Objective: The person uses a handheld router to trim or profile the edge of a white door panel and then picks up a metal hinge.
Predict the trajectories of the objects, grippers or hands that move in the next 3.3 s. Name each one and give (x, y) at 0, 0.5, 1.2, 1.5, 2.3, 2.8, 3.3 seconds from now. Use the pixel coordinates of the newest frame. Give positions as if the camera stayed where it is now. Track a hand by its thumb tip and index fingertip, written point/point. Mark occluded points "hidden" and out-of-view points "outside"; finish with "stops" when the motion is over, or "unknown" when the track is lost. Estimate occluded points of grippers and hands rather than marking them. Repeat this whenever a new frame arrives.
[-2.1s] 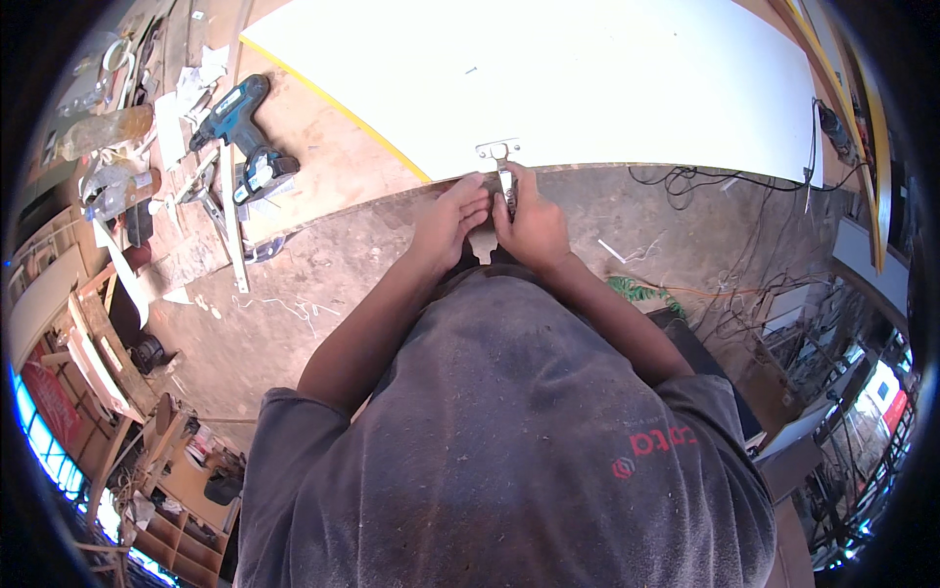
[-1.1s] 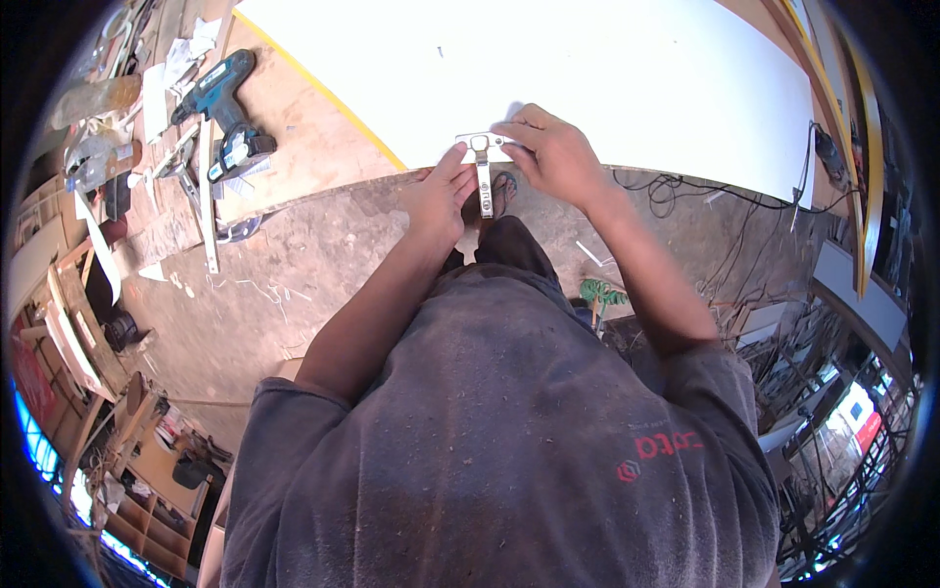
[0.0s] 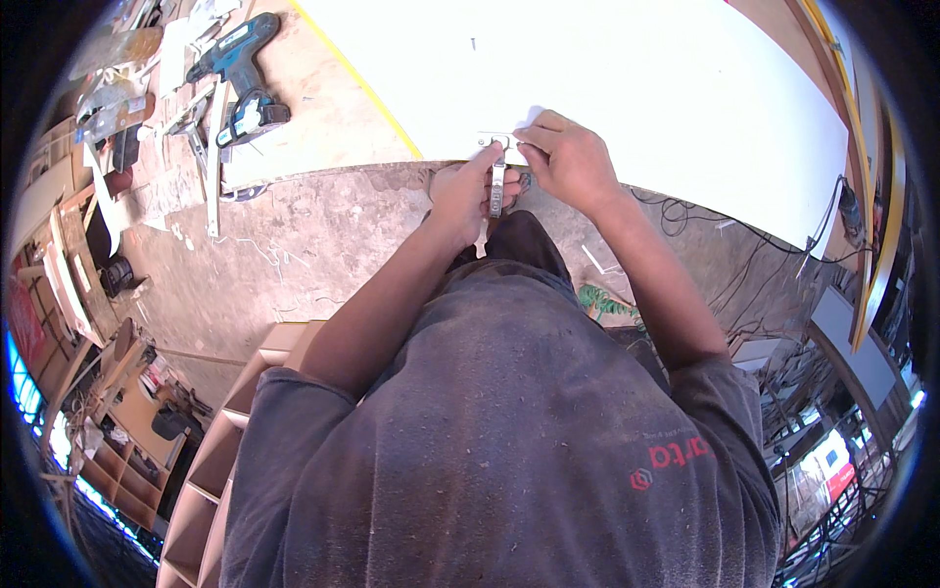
right hand: (527, 145)/(520, 137) (545, 151)/(538, 136) (534, 174)/(523, 131) stops

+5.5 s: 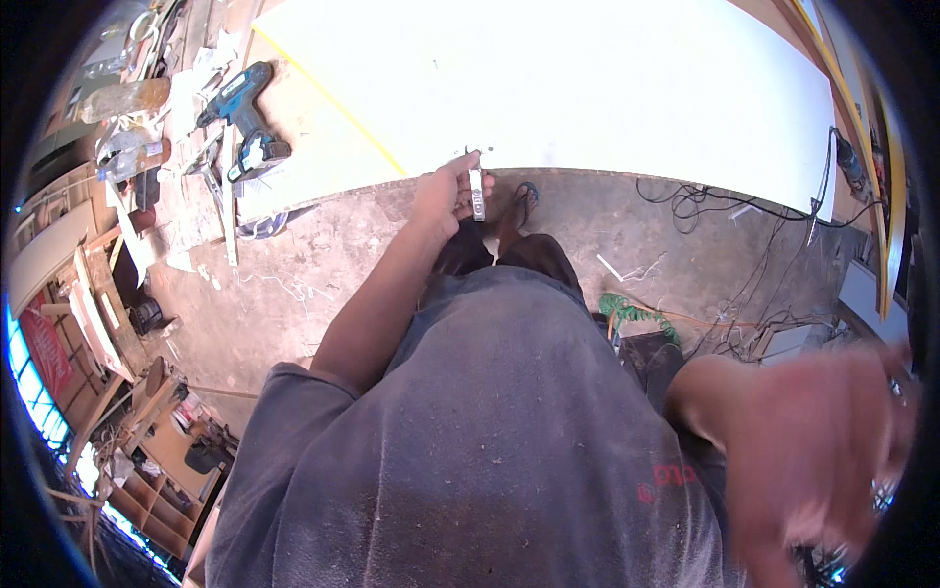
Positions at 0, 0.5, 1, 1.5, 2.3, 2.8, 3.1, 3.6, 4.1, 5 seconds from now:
metal cabinet hinge: (474, 173) (478, 174) (474, 166) (464, 168) (687, 75) (699, 100) stops
blue and black corded handheld router: (850, 165) (850, 165) (850, 165) (850, 165) (850, 165) (850, 165) (850, 165) (839, 157) (870, 208) (594, 192)
left hand: (477, 155)/(481, 166) (481, 157)/(484, 167) (468, 149)/(474, 162) (439, 164)/(463, 182) (407, 255)/(402, 262) (506, 241)/(501, 242) (505, 252)/(508, 251) (594, 306)/(584, 311) (564, 289)/(553, 291) (677, 315)/(582, 268)

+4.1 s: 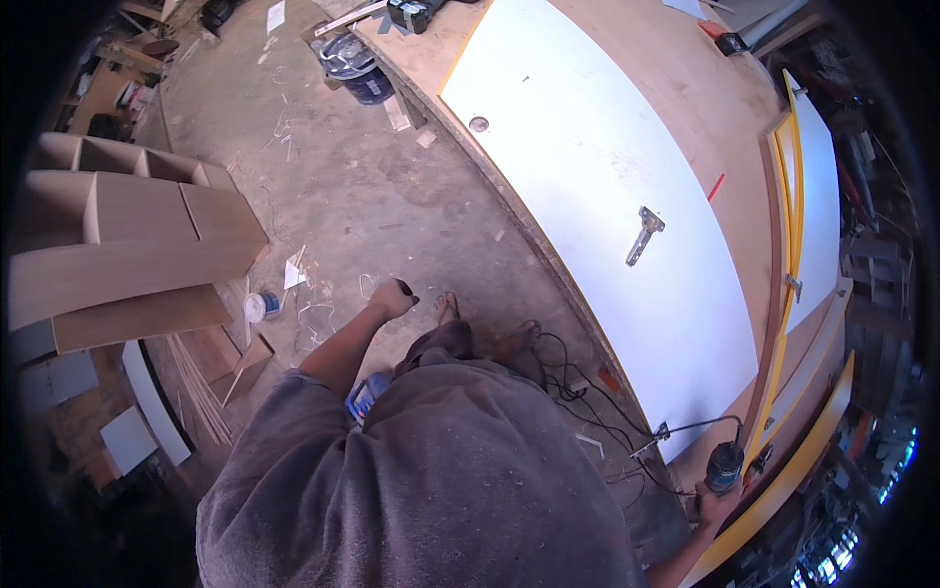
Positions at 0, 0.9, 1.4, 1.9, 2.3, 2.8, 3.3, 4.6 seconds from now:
blue and black corded handheld router: (723, 472) (511, 134) (485, 94) (500, 71) (500, 55) (491, 59) (492, 75) (501, 81)
left hand: (417, 300)/(408, 297) (490, 240)/(460, 191) (522, 62)/(461, 46) (462, 34)/(450, 19) (434, 15)/(448, 6) (476, 149)/(396, 119) (496, 163)/(436, 107) (501, 151)/(461, 108)
right hand: (703, 487)/(723, 471) (513, 180)/(525, 128) (502, 152)/(489, 114) (478, 111)/(487, 68) (486, 94)/(484, 71) (466, 99)/(463, 60) (474, 109)/(464, 65) (486, 108)/(474, 66)

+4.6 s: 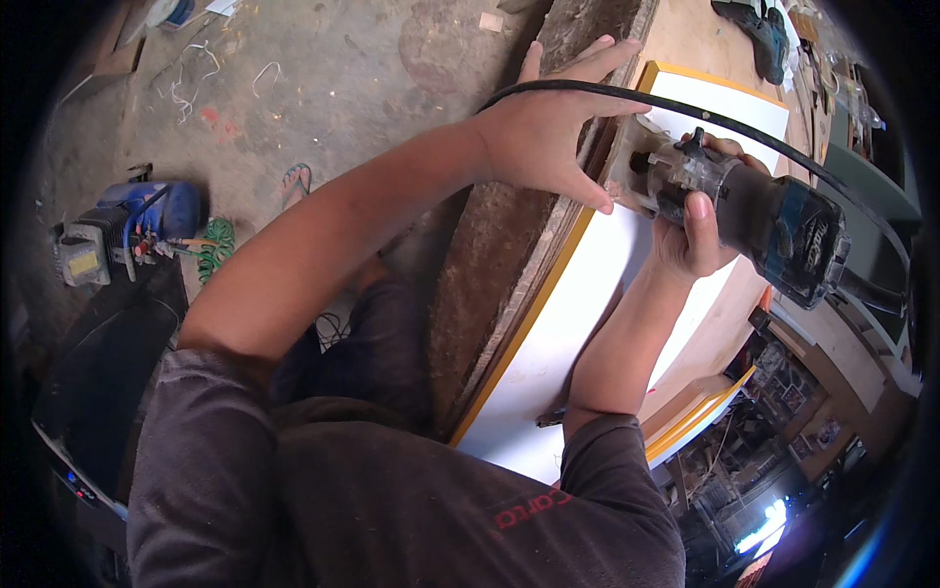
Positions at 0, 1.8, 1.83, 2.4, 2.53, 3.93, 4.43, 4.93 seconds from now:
left hand: (599, 201)/(647, 112) (603, 198)/(642, 104) (603, 198)/(642, 103) (603, 202)/(640, 107) (602, 201)/(641, 106) (593, 193)/(643, 104) (608, 199)/(647, 95) (609, 187)/(646, 91)
right hand: (692, 193)/(749, 151) (699, 199)/(745, 143) (699, 199)/(744, 144) (699, 201)/(744, 144) (697, 202)/(741, 143) (706, 205)/(731, 133) (707, 190)/(749, 141) (709, 185)/(752, 136)

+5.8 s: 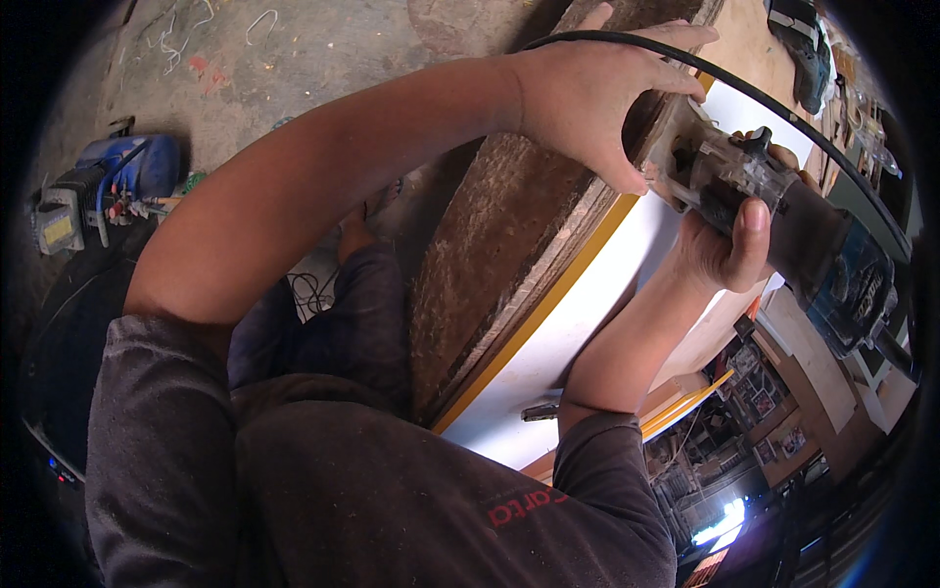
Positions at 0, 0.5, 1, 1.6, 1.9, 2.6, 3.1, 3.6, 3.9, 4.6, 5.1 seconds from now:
blue and black corded handheld router: (781, 222) (782, 219) (784, 222) (783, 222) (783, 219) (783, 224) (783, 227) (782, 227) (787, 241) (830, 344) (736, 411)
left hand: (648, 194)/(703, 81) (647, 187)/(702, 76) (651, 185)/(698, 89) (642, 178)/(703, 92) (642, 177)/(699, 82) (650, 191)/(719, 83) (647, 198)/(713, 89) (643, 184)/(701, 83) (639, 193)/(710, 104) (723, 379)/(820, 216) (698, 520)/(834, 416)
right hand: (755, 208)/(797, 162) (753, 204)/(789, 158) (753, 205)/(790, 160) (757, 209)/(797, 165) (756, 204)/(798, 162) (760, 207)/(790, 152) (745, 217)/(747, 148) (760, 215)/(795, 163) (753, 225)/(804, 175) (786, 365)/(829, 343) (680, 449)/(761, 402)

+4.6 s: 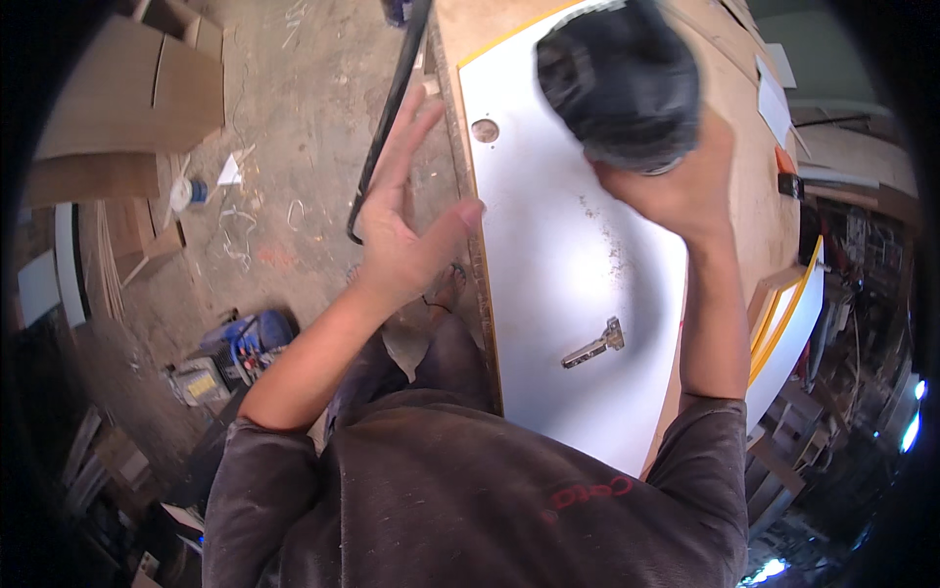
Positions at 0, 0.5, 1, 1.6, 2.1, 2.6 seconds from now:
blue and black corded handheld router: (620, 96) (555, 214) (583, 366) (634, 442) (617, 500) (535, 545)
left hand: (481, 207)/(437, 104) (514, 287)/(469, 147) (527, 407)/(549, 353) (381, 161)/(390, 136) (442, 158)/(481, 153) (449, 145)/(477, 145)
right hand: (601, 151)/(620, 96) (553, 272)/(582, 191) (555, 394)/(606, 350) (605, 436)/(650, 414) (571, 477)/(640, 478) (490, 504)/(542, 523)

